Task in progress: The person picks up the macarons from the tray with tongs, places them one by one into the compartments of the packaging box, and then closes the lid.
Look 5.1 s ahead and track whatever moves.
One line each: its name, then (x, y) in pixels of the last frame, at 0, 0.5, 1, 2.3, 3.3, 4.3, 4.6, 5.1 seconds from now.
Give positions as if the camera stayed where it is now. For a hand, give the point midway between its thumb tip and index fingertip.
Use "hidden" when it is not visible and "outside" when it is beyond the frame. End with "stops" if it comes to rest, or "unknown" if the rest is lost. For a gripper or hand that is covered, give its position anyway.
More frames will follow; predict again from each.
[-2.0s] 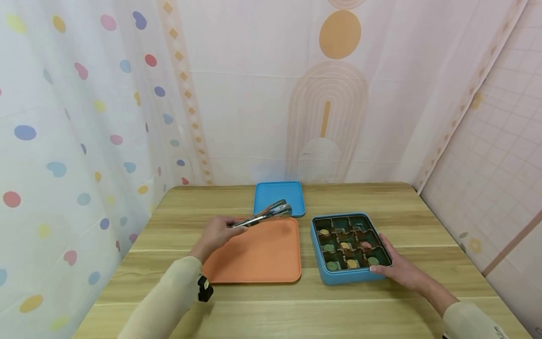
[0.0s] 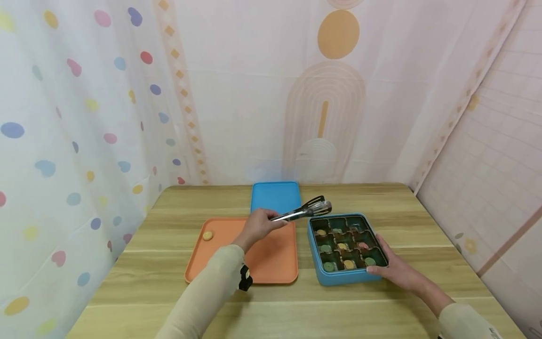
metal tongs: (300, 213) (281, 210) (256, 210) (186, 237) (183, 249) (189, 243) (199, 238) (221, 227)
yellow macaron: (207, 235) (207, 235) (207, 235) (207, 235) (208, 236) (214, 231) (224, 225) (245, 216)
left hand: (273, 224) (255, 222) (232, 221) (162, 249) (159, 259) (165, 255) (175, 249) (197, 237)

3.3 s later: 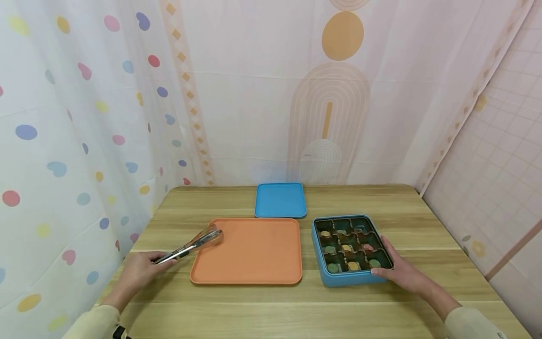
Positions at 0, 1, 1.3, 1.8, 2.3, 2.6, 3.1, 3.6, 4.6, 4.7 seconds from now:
metal tongs: (188, 249) (194, 243) (204, 238) (225, 227) (248, 217) (261, 214) (288, 210) (318, 213) (334, 214) (333, 212)
yellow macaron: (213, 236) (218, 231) (228, 225) (249, 216) (270, 209) (283, 206) (311, 205) (340, 207) (358, 230) (358, 230)
left hand: (165, 259) (170, 254) (180, 248) (202, 237) (223, 228) (235, 225) (262, 221) (289, 221) (307, 222) (305, 220)

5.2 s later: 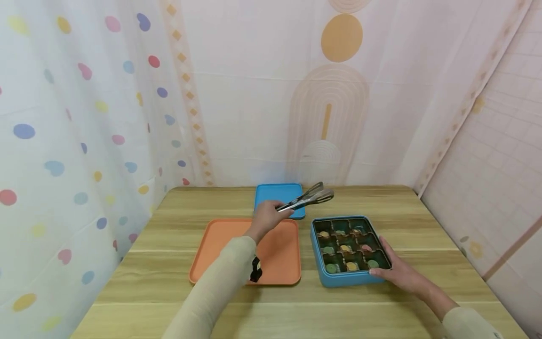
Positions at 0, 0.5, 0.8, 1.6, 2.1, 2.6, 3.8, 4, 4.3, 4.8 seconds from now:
metal tongs: (303, 201) (263, 195) (236, 195) (179, 223) (169, 233) (168, 239) (165, 243) stops
left hand: (278, 212) (242, 207) (214, 208) (157, 231) (146, 244) (147, 247) (170, 215) (186, 207) (210, 202) (239, 199)

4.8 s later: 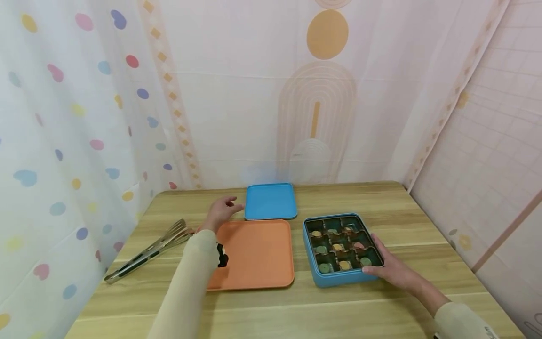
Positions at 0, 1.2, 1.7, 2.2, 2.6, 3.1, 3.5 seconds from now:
left hand: (228, 201) (235, 208) (236, 209) (235, 209) (236, 207) (237, 201) (239, 199)

